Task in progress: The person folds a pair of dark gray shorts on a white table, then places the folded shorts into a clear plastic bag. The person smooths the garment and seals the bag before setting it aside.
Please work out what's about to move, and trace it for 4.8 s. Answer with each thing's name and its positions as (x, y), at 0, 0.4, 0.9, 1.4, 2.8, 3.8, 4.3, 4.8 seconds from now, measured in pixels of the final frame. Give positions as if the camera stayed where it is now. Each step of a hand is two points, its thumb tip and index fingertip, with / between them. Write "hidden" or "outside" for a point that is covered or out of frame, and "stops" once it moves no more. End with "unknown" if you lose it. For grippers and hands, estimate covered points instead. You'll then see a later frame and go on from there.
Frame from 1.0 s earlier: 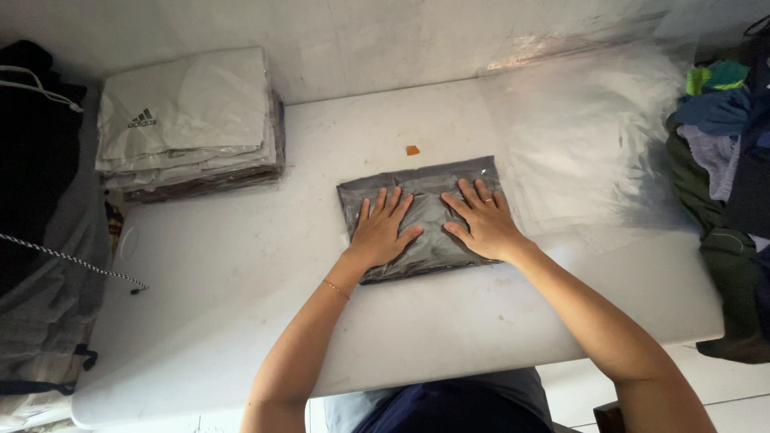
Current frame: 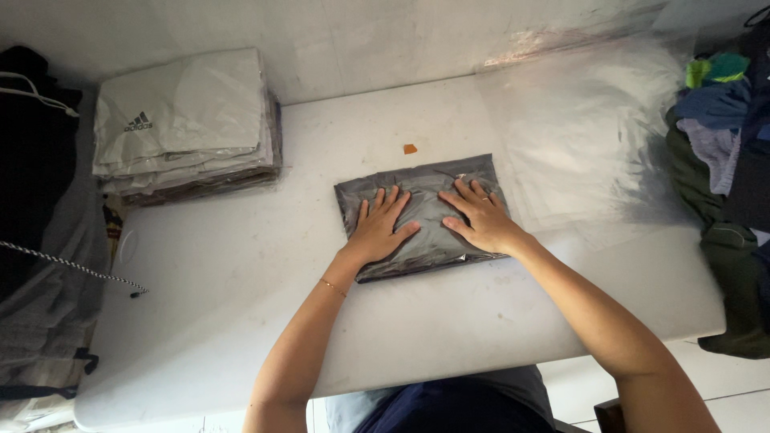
left hand: (420, 223)/(409, 196) (419, 221)/(408, 198) (398, 200)/(399, 189) (343, 184)/(357, 183) (347, 205)/(348, 204) (357, 205)/(337, 209) (363, 236)/(338, 187) (334, 237)/(337, 236)
right hand: (444, 219)/(440, 196) (444, 218)/(439, 198) (444, 218)/(440, 200) (451, 207)/(449, 187) (523, 200)/(506, 191) (495, 199)/(513, 183) (493, 224)/(491, 199) (479, 236)/(475, 195)

